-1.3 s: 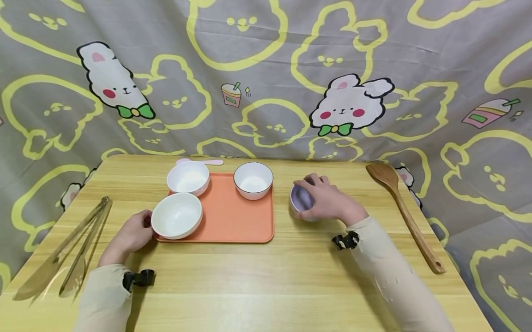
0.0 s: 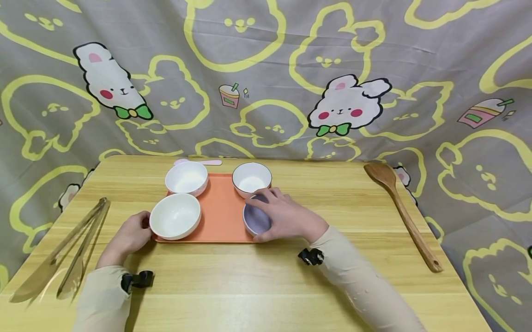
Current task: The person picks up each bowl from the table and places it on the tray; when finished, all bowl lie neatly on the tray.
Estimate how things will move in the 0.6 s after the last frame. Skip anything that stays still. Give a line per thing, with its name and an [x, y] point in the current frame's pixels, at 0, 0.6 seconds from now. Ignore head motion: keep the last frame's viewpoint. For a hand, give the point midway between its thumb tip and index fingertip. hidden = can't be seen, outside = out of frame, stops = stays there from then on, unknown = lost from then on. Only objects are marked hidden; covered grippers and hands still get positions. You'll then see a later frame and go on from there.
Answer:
small purple bowl: [260, 217] [247, 217]
right hand: [248, 221] [235, 222]

